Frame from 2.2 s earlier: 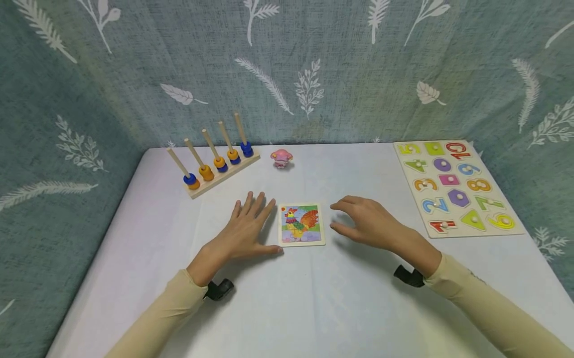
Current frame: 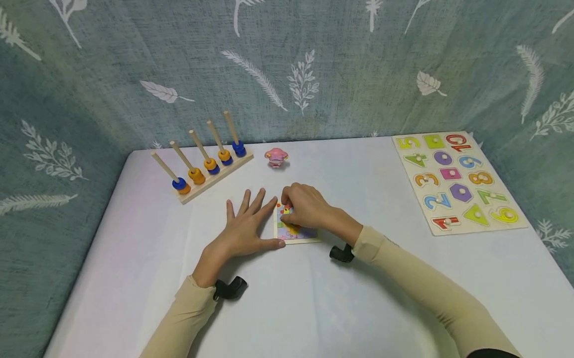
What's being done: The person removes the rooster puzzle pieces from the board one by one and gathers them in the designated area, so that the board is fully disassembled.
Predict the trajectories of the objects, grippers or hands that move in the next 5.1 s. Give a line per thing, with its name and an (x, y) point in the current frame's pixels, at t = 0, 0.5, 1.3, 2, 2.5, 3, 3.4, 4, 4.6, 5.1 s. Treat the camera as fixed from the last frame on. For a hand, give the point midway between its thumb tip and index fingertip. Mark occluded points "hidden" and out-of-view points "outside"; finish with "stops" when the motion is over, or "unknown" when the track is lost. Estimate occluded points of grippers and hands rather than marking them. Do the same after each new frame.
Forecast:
jigsaw piece with rooster head and red sun: (283, 210) (284, 209) (284, 208) (286, 203) (309, 195) (328, 195) (334, 199) (339, 199) (335, 197) hidden
right hand: (276, 212) (273, 210) (273, 208) (274, 205) (297, 197) (316, 197) (325, 200) (329, 201) (325, 197) (300, 192)

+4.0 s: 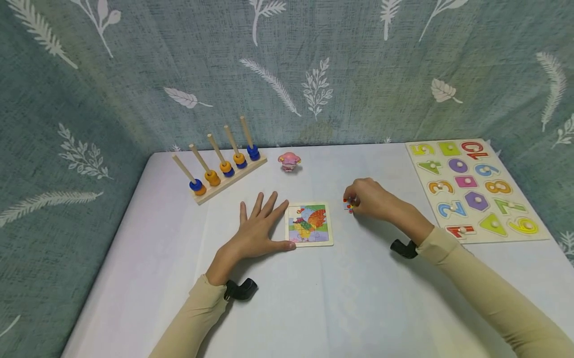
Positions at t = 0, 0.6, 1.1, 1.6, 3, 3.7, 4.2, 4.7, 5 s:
light blue sky jigsaw piece: (307, 211) (307, 211) (307, 211) (307, 211) (303, 211) (302, 210) (303, 210) (307, 205) (316, 198)
right hand: (341, 205) (337, 201) (312, 196) (296, 206) (290, 216) (290, 216) (290, 216) (294, 209) (302, 203)

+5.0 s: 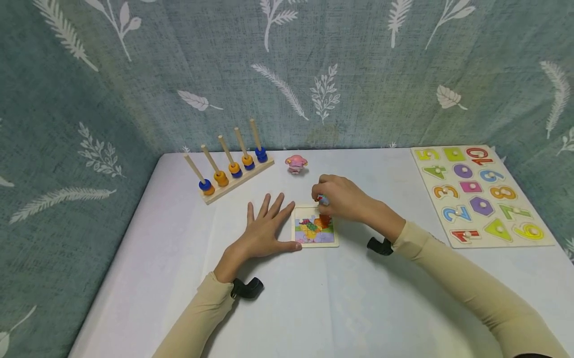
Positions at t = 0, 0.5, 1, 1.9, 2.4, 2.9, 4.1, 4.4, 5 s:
light blue sky jigsaw piece: (323, 200) (347, 196) (363, 196) (374, 204) (373, 206) (372, 202) (375, 205) stops
right hand: (309, 204) (332, 200) (348, 200) (360, 207) (359, 209) (357, 203) (319, 205) (314, 212) (312, 220)

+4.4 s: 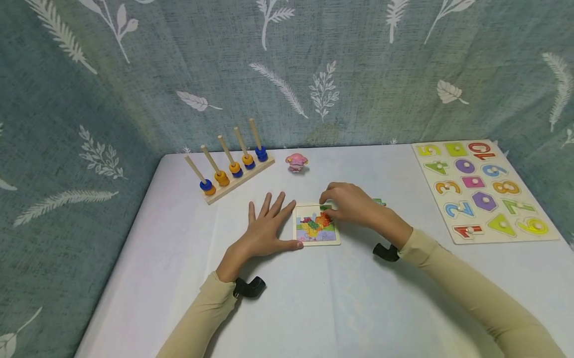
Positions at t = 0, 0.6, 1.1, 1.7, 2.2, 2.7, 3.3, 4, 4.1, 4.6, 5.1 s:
green jigsaw piece with red tail feathers: (326, 210) (325, 212) (325, 211) (323, 211) (323, 212) (321, 210) (335, 204) (359, 200) (363, 199) (378, 199) (390, 200)
right hand: (315, 210) (313, 218) (313, 218) (312, 217) (312, 218) (309, 212) (321, 207) (346, 203) (349, 204) (364, 202) (374, 204)

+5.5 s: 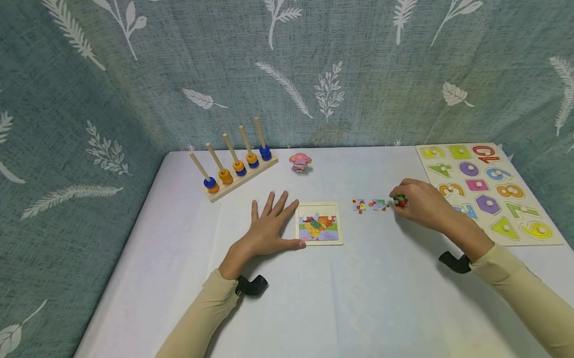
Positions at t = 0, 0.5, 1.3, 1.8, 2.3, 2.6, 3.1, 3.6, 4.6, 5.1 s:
right hand: (383, 203) (383, 206) (382, 202) (362, 197) (346, 198) (334, 199) (319, 204) (302, 214) (293, 224) (294, 225)

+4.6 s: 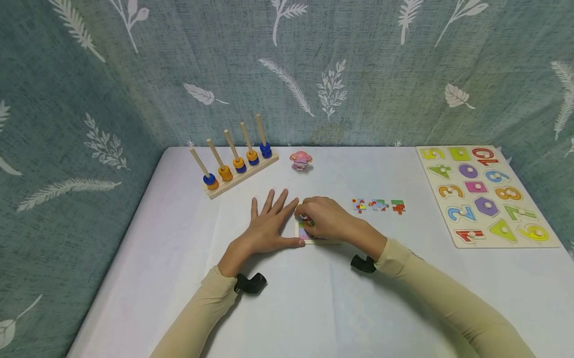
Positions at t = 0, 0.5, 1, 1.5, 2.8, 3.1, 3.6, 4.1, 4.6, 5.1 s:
green and yellow rooster chest jigsaw piece: (305, 221) (305, 221) (305, 221) (305, 220) (318, 216) (326, 216) (337, 220) (350, 220) (360, 219) (363, 222)
right hand: (293, 222) (295, 224) (294, 223) (295, 222) (303, 215) (312, 216) (324, 221) (336, 221) (345, 221) (348, 224)

